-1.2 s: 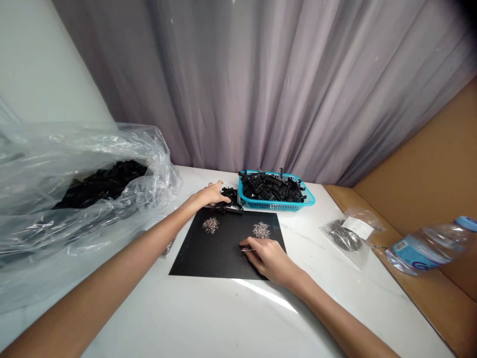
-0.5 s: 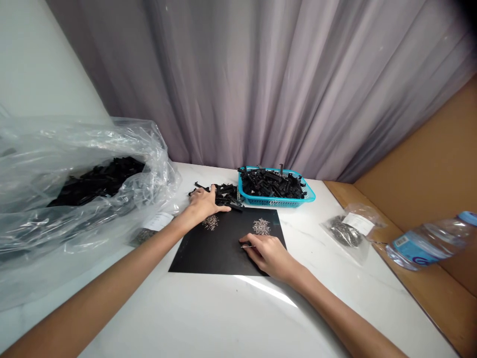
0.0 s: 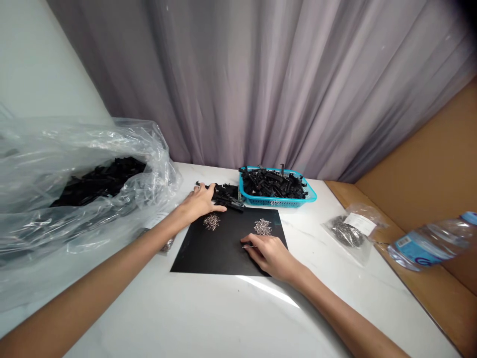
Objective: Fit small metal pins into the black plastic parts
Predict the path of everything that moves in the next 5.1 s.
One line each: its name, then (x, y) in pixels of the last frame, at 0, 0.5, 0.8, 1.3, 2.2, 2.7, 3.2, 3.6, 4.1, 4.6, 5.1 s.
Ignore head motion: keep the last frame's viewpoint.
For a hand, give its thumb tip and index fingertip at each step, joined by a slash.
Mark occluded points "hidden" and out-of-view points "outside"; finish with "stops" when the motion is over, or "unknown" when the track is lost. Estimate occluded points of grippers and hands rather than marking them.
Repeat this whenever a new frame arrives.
handful of black plastic parts: hidden hidden hidden hidden (125, 186) (115, 169) (113, 158) (220, 175) (219, 183) (216, 189) hidden
left hand: (227, 207)/(215, 188) (121, 178)/(105, 175) (150, 176)/(127, 175) (153, 181)/(130, 177) (148, 183)/(142, 179) (132, 163)/(117, 162) (148, 163)/(137, 152) (222, 178)/(220, 173) (220, 183)/(214, 179) (225, 189)/(215, 181) (236, 206)/(215, 182)

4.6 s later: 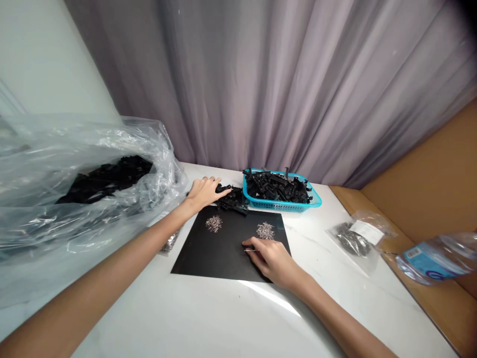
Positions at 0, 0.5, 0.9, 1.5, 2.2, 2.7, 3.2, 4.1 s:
left hand: (229, 190)/(219, 182) (239, 208)/(219, 183) (244, 210)/(244, 209) (224, 172)/(216, 174) (176, 162)/(167, 179) unknown

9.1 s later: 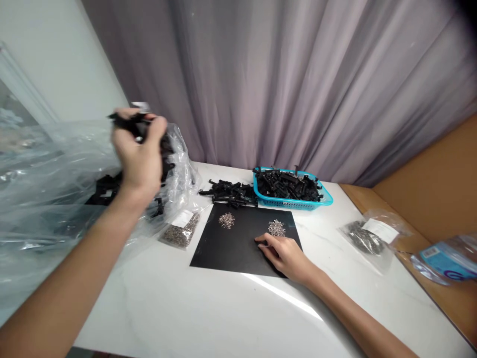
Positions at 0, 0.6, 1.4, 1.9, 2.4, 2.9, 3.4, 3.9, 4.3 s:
handful of black plastic parts: (140, 129) (227, 181) hidden hidden hidden hidden hidden hidden hidden
small bunch of black plastic parts: hidden (161, 206) (161, 206) (164, 207) (167, 208) (138, 148) (207, 174) hidden hidden
left hand: (166, 126)/(155, 122) (230, 182)/(233, 178) (238, 189)/(238, 188) unknown

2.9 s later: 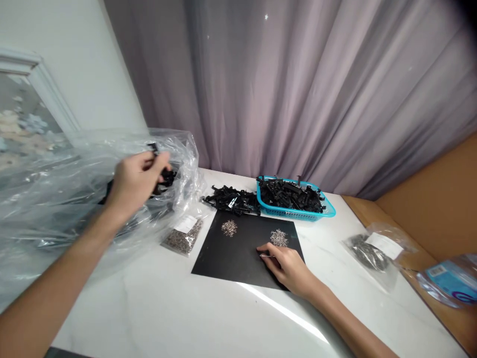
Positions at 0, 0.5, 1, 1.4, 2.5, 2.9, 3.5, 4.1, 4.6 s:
small bunch of black plastic parts: (154, 154) (214, 180) hidden hidden hidden hidden hidden hidden hidden
handful of black plastic parts: hidden hidden hidden hidden hidden (149, 169) (192, 179) (230, 188) hidden
left hand: (175, 161)/(173, 174) (223, 184)/(219, 179) (224, 183)/(221, 186) (161, 184)/(151, 185) unknown

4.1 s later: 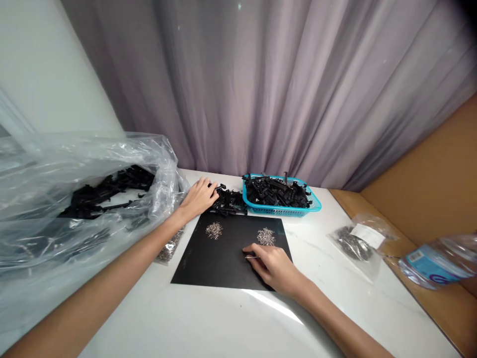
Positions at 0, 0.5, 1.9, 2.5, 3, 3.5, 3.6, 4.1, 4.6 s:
large clear plastic bag of black parts: (91, 207) (91, 207) (34, 183) (46, 200) (24, 154) (39, 176) (39, 176) (39, 176) (74, 187)
left hand: (215, 191)/(217, 188) (215, 191)/(222, 190) (94, 114)/(45, 79) (163, 197)/(156, 189) (68, 139)/(67, 142) (146, 172)/(151, 168) (179, 182)/(183, 181) (217, 203)/(221, 192) (106, 180)/(93, 166)

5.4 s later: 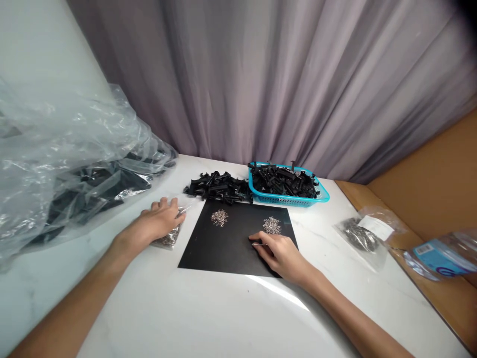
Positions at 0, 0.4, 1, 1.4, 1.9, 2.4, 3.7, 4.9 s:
small labelled bag of metal pins: (165, 229) (141, 230) (97, 235) stops
thin metal pin: (256, 245) (256, 244) (256, 245) (255, 245) (255, 245) (256, 245) (234, 238) hidden
left hand: (182, 214)/(176, 207) (161, 212)/(160, 206) (189, 194)/(180, 180) (226, 196)/(223, 188) (223, 199)/(227, 194) (226, 201)/(225, 198) (217, 181)/(220, 190) (230, 197)/(232, 200)
right hand: (257, 245)/(250, 242) (257, 245)/(250, 242) (256, 244)/(250, 241) (256, 245)/(250, 242) (256, 246)/(250, 242) (256, 246)/(250, 242) (234, 233)/(229, 232) (239, 242)/(231, 232)

